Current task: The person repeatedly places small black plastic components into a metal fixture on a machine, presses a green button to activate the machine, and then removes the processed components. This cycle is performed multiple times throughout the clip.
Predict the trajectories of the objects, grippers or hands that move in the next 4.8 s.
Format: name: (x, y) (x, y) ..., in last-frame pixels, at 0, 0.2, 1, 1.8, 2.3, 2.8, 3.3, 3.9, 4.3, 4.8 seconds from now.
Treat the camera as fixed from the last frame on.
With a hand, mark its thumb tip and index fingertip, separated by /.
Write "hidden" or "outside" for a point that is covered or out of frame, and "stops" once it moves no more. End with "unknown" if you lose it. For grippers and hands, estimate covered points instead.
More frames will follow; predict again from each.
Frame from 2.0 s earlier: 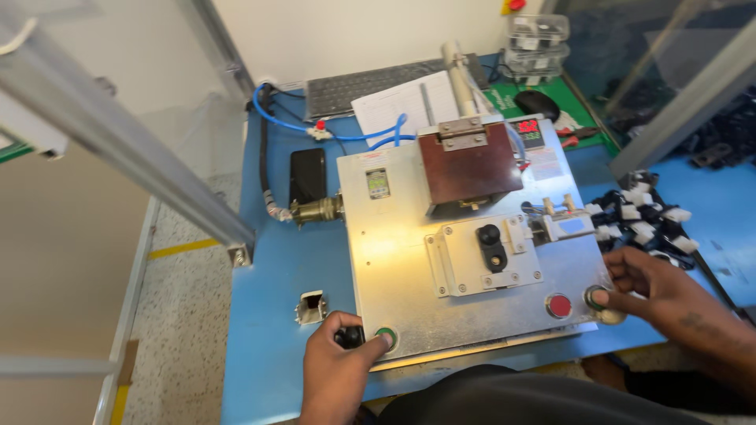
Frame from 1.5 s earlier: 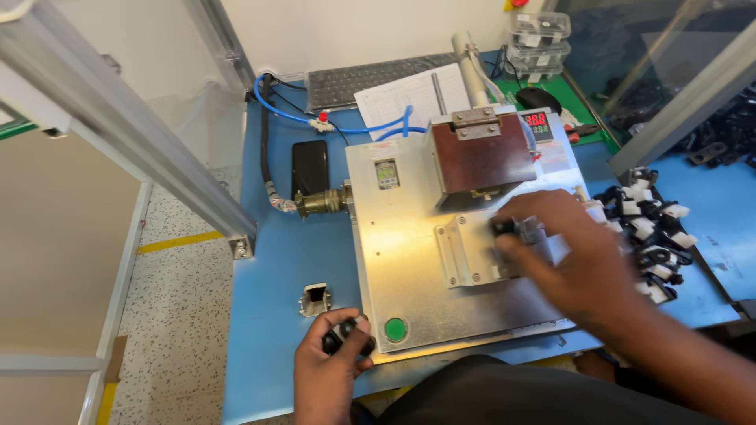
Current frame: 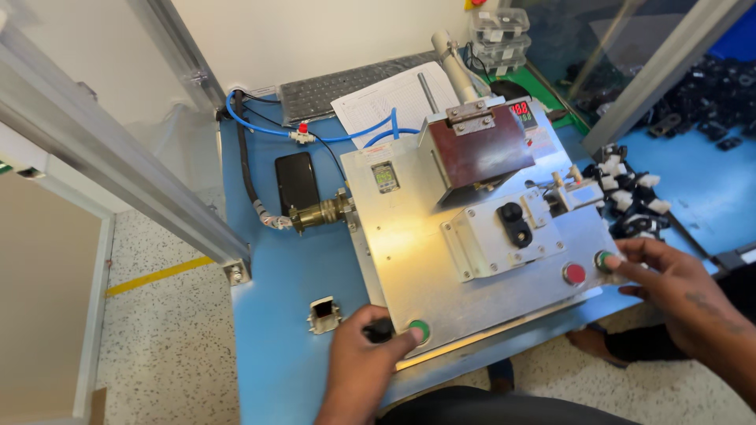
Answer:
bunch of black plastic components: (378, 331) (384, 333) (391, 327) (405, 324) (502, 243) (502, 209) (371, 343) (390, 326) (384, 335) hidden
black plastic component with white clip: (514, 224) (514, 224) (514, 224) (514, 224) (514, 224) (500, 215) hidden hidden hidden hidden
black plastic component with white clip: hidden hidden hidden hidden (563, 198) (533, 216) (504, 229) stops
left hand: (420, 331)/(404, 323) (423, 333)/(405, 325) (431, 327)/(415, 325) (441, 322)/(422, 323) (538, 237)/(508, 223) (522, 214)/(507, 201) (415, 340)/(390, 326) (434, 326)/(412, 314) (419, 333)/(395, 322) unknown
right hand: (603, 259)/(606, 253) (601, 263)/(602, 263) (598, 263)/(599, 256) (611, 255)/(609, 256) (587, 201)/(593, 185) (581, 217)/(559, 199) (513, 238)/(505, 210) (610, 263)/(602, 260) (620, 263)/(625, 243) (522, 256)/(525, 234)

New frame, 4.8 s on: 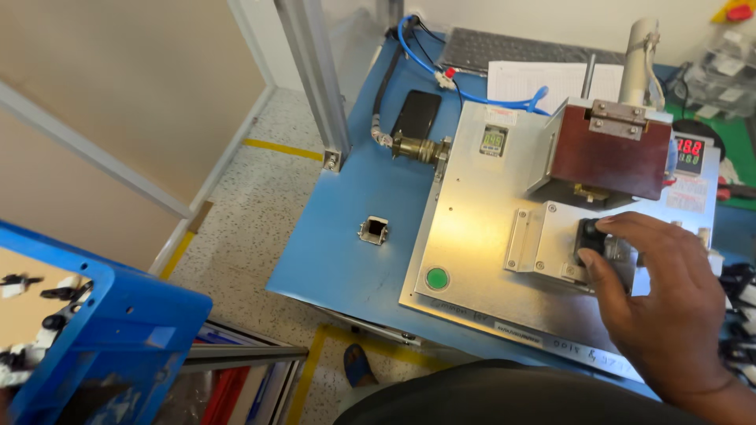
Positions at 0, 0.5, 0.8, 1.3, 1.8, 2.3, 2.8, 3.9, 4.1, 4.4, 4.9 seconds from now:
black plastic component with white clip: (591, 241) (591, 241) (581, 235) (583, 237) (583, 237) (583, 237) (583, 237) (585, 240) (540, 183) (392, 235) (397, 270)
black plastic component with white clip: hidden hidden hidden hidden hidden hidden hidden (717, 274) (616, 246) (580, 242) (580, 248)
right hand: (591, 257)/(611, 235) (604, 242)/(601, 235) (608, 225)/(608, 214) (670, 334)/(667, 341) (666, 334)/(671, 342) (673, 335)/(671, 333) (683, 336)/(673, 326) outside/(748, 255) (634, 241)/(632, 227) (571, 232)/(586, 220) (628, 279)/(671, 241)

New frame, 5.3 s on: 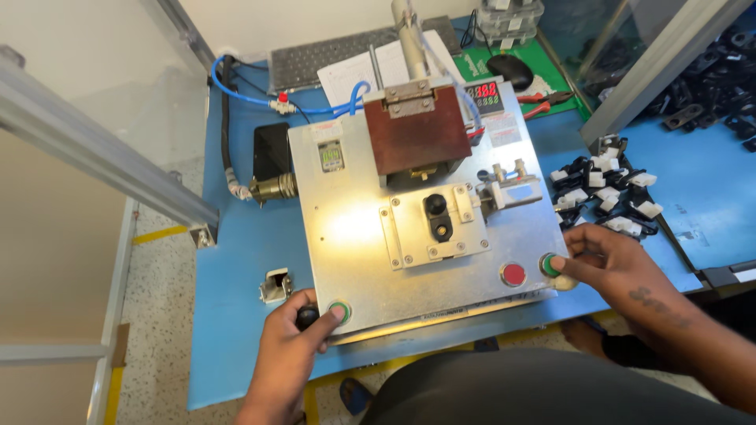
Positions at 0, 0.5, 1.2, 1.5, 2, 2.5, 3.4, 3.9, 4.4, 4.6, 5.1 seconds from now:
black plastic component with white clip: (307, 318) (313, 316) (317, 314) (317, 312) (312, 306) (310, 308) (354, 266) (421, 202) (246, 328) hidden hidden
black plastic component with white clip: (438, 217) (438, 217) (431, 218) (428, 216) (438, 208) (438, 208) (438, 208) (450, 216) (273, 313) (285, 322) (297, 311)
black plastic component with white clip: hidden hidden hidden hidden hidden hidden hidden (583, 179) (426, 217) (421, 213) (432, 218)
left hand: (343, 309)/(342, 305) (348, 318)/(338, 303) (336, 329)/(321, 304) (333, 325)/(317, 300) (328, 306)/(321, 296) (343, 303)/(338, 298) (429, 254)/(395, 222) (459, 201)/(443, 191) (260, 307)/(253, 304) (276, 316)/(277, 309) (334, 308)/(321, 303)
right hand: (551, 265)/(556, 260) (540, 234)/(553, 193) (410, 217)/(406, 210) (408, 210)/(402, 208) (456, 209)/(454, 189) (551, 262)/(557, 259) (646, 257)/(630, 234) (604, 168)/(573, 157) (385, 223)/(389, 204) (379, 220)/(378, 199) (541, 266)/(552, 256)

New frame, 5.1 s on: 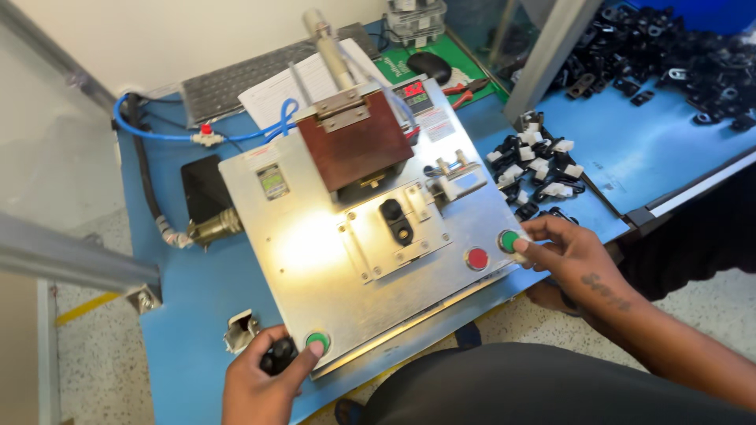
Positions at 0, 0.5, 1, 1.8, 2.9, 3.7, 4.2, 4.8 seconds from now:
black plastic component with white clip: (279, 355) (276, 358) (263, 386) (265, 369) (276, 353) (325, 280) hidden hidden
black plastic component with white clip: (396, 222) (396, 222) (399, 229) (387, 235) (388, 225) (388, 225) (394, 227) (272, 371)
black plastic component with white clip: hidden hidden hidden hidden hidden (570, 221) (450, 200) (379, 244)
left hand: (320, 342)/(305, 340) (325, 338)/(304, 337) (281, 367)/(277, 357) (277, 372)/(276, 357) (321, 348)/(311, 342) (379, 254)/(354, 243) (392, 216)/(372, 210) (265, 359)/(263, 354)
right hand: (510, 247)/(515, 235) (519, 247)/(520, 236) (390, 268)/(384, 248) (369, 248)/(351, 249) (507, 243)/(501, 231) (576, 229)/(580, 218) (473, 198)/(458, 180) (355, 250)/(348, 232)

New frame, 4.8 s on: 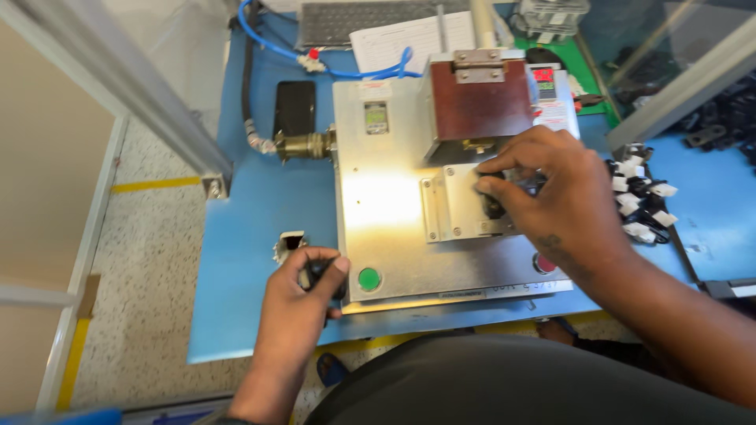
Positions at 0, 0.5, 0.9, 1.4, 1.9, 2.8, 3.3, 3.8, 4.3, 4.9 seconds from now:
black plastic component with white clip: (491, 195) (502, 185) (502, 185) (504, 195) (489, 187) (489, 183) (489, 183) (489, 183) (495, 188) (308, 257)
black plastic component with white clip: hidden hidden hidden hidden hidden hidden hidden (598, 232) (611, 197) (489, 189)
left hand: (346, 260)/(341, 257) (379, 267)/(354, 260) (385, 275)/(357, 272) (351, 263)/(345, 269) (330, 258)/(323, 254) (373, 270)/(355, 264) (384, 270)/(361, 267) (415, 212)/(395, 215) (538, 180)/(518, 157) (331, 256)/(318, 247)
right hand: (480, 186)/(481, 167) (594, 244)/(594, 237) (590, 251)/(590, 246) (503, 206)/(514, 180) (489, 183)/(495, 179) (592, 241)/(595, 240) (595, 245)/(592, 243) (619, 240)/(617, 224) (655, 190)/(636, 180) (476, 184)/(475, 163)

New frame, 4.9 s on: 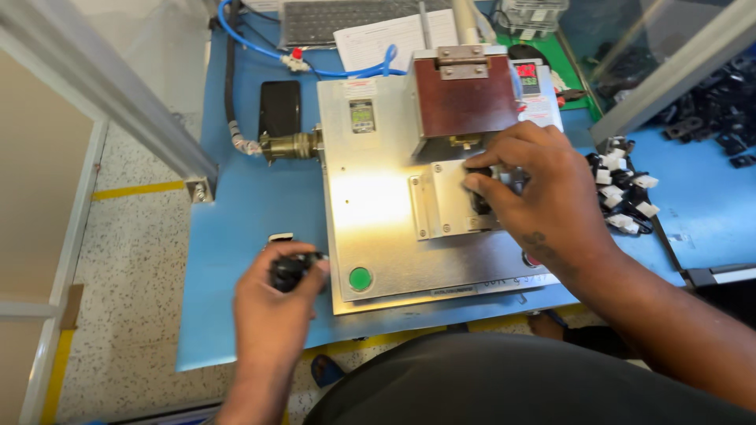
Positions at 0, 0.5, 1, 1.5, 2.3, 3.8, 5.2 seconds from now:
black plastic component with white clip: (305, 267) (319, 273) (321, 273) outside hidden hidden hidden
left hand: (329, 265)/(315, 257) (372, 279)/(340, 262) (380, 281)/(351, 266) (10, 424)/outside (267, 292)/(258, 263) (358, 276)/(347, 267) (497, 211)/(470, 177)
right hand: (469, 185)/(467, 165) (563, 226)/(581, 189) (574, 245)/(577, 235) (488, 209)/(489, 182) (478, 195)/(472, 183) (554, 238)/(561, 240) (610, 250)/(610, 235)

